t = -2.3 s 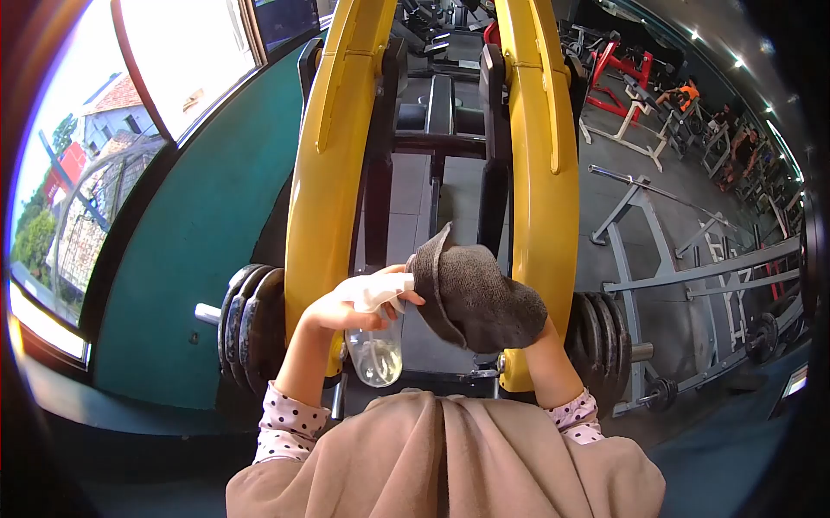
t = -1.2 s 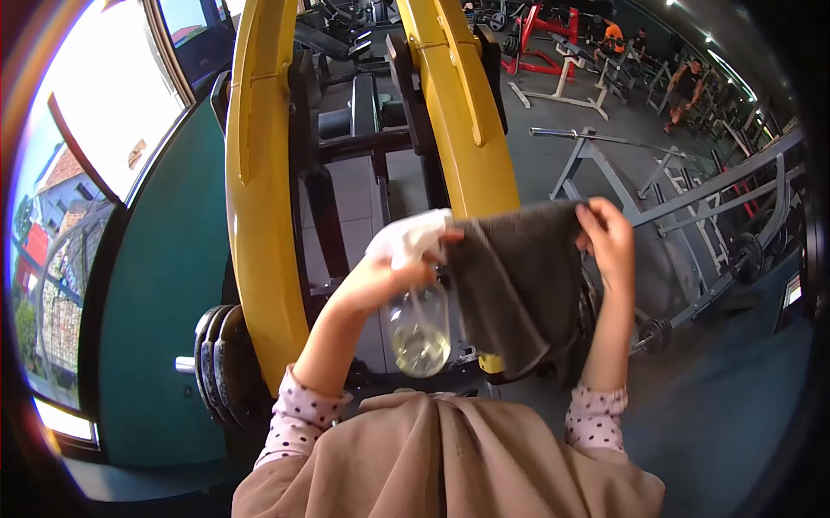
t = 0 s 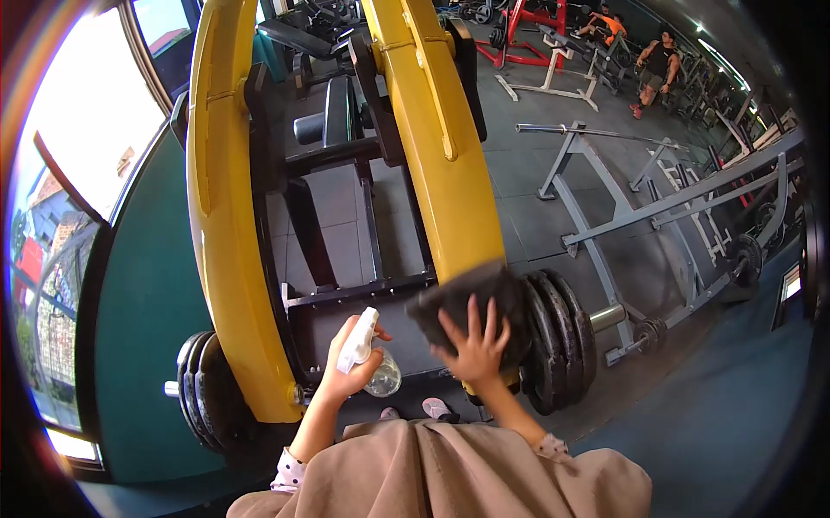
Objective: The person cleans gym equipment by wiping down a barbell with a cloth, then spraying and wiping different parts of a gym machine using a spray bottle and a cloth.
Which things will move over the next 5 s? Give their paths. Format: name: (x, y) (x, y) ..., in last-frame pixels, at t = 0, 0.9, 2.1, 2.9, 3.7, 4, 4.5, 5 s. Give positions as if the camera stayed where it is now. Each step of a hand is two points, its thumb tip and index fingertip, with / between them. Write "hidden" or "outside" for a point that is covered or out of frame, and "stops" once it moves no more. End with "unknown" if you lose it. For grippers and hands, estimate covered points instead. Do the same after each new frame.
clear spray bottle with white trigger: (371, 355) (394, 361) (361, 407) (336, 414) (269, 440) (253, 445) (247, 456) (241, 459)
dark grey cleaning cloth: (469, 311) (468, 310) (457, 216) (469, 322) (447, 288) (397, 293) (235, 341) (233, 326)
left hand: (378, 351)/(379, 329) (403, 356)/(403, 335) (370, 402)/(363, 383) (340, 404)/(333, 389) (269, 426)/(259, 419) (257, 436)/(244, 423) (255, 456)/(243, 440) (246, 454)/(234, 441)
right hand: (435, 345)/(442, 312) (451, 337)/(446, 302) (432, 228)/(443, 183) (452, 344)/(445, 309) (453, 299)/(449, 270) (397, 311)/(400, 284) (238, 366)/(213, 342) (240, 355)/(217, 329)

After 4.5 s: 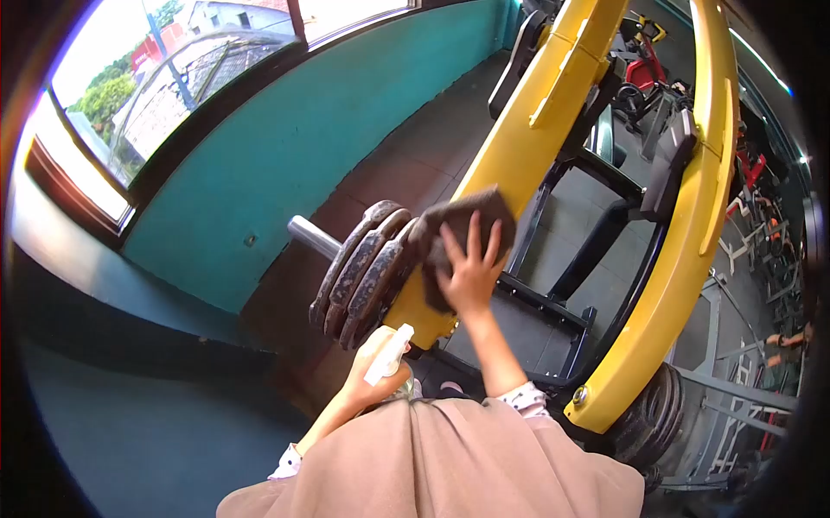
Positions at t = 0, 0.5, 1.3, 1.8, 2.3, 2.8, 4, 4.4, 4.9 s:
clear spray bottle with white trigger: (394, 363) (389, 363) (393, 374) (396, 394) (400, 421) (405, 418) (453, 366) (506, 291) (554, 213)
dark grey cleaning cloth: (464, 246) (472, 232) (479, 210) (440, 296) (453, 258) (452, 284) (554, 129) (493, 282) (592, 247)
left hand: (403, 368)/(407, 345) (400, 361)/(400, 341) (401, 370)/(398, 352) (404, 387)/(403, 365) (407, 412)/(400, 396) (412, 409)/(405, 390) (461, 360)/(460, 343) (520, 277)/(517, 258) (574, 178)/(569, 159)
right hand: (438, 267)/(442, 229) (451, 260)/(456, 221) (463, 236)/(460, 203) (448, 307)/(437, 302) (436, 280)/(425, 270) (464, 296)/(456, 297) (551, 128)/(572, 113) (494, 286)/(489, 274) (614, 241)/(593, 228)

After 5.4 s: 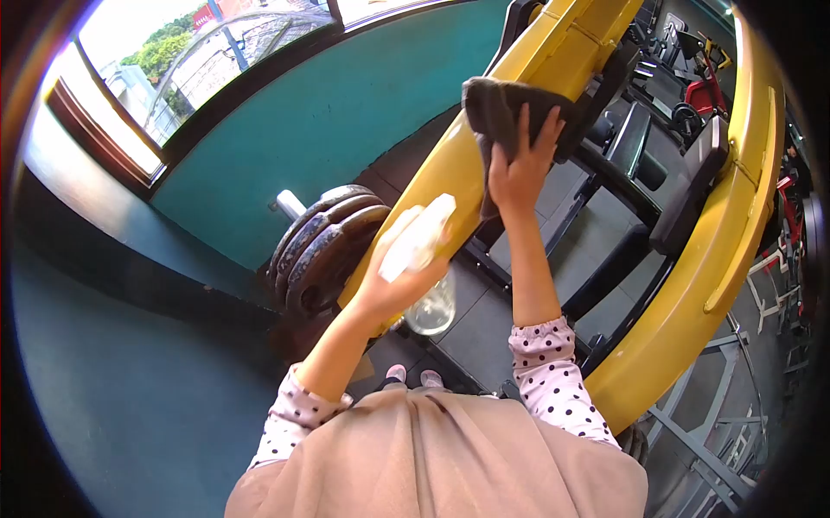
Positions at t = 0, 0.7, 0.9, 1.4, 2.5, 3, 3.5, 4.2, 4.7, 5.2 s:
clear spray bottle with white trigger: (424, 269) (349, 337) (338, 332) (297, 350) (171, 328) (177, 321) (176, 233) (214, 165) (249, 200) (245, 199)
dark grey cleaning cloth: (512, 127) (544, 96) (475, 183) (539, 92) (426, 195) (389, 266) (414, 174) (407, 209) (433, 237) (235, 269)
left hand: (444, 265)/(445, 230) (358, 335)/(358, 316) (349, 330)/(351, 308) (304, 349)/(301, 330) (170, 324)/(172, 311) (176, 316)/(179, 304) (177, 232)/(180, 220) (214, 169)/(223, 160) (252, 206)/(259, 198) (246, 204)/(253, 197)
right hand: (497, 141)/(524, 103) (522, 108)/(540, 74) (459, 203)/(477, 158) (530, 88)/(551, 56) (411, 191)/(430, 164) (366, 262)/(378, 231) (410, 170)/(414, 140) (397, 236)/(408, 205) (412, 259)/(440, 248) (225, 270)/(260, 256)

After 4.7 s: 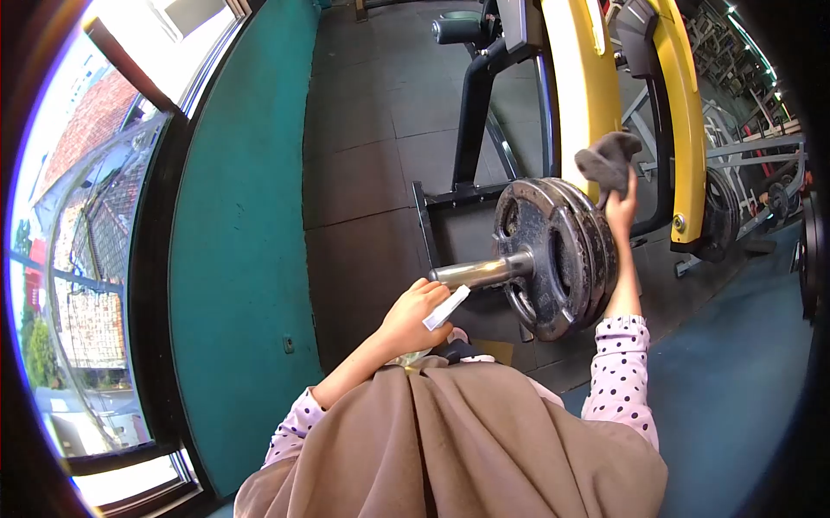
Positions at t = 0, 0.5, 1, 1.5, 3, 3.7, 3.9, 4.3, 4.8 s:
clear spray bottle with white trigger: (431, 326) (432, 330) (388, 340) (376, 335) (338, 325) (428, 150) (453, 125) (471, 116) (410, 104)
dark grey cleaning cloth: (608, 163) (685, 281) (482, 274) (477, 261) (477, 265) (501, 236) (584, 247) (671, 134) outside
left hand: (446, 325)/(442, 308) (444, 332)/(441, 315) (395, 339)/(395, 318) (383, 332)/(384, 313) (346, 325)/(347, 306) (447, 147)/(456, 127) (472, 122)/(475, 106) (483, 118)/(494, 98) (417, 107)/(429, 94)
right hand: (611, 189)/(624, 164) (673, 302)/(665, 260) (460, 253)/(478, 263) (454, 293)/(464, 262) (456, 277)/(475, 255) (495, 214)/(497, 214) (562, 238)/(577, 228) (650, 115)/(689, 114) outside

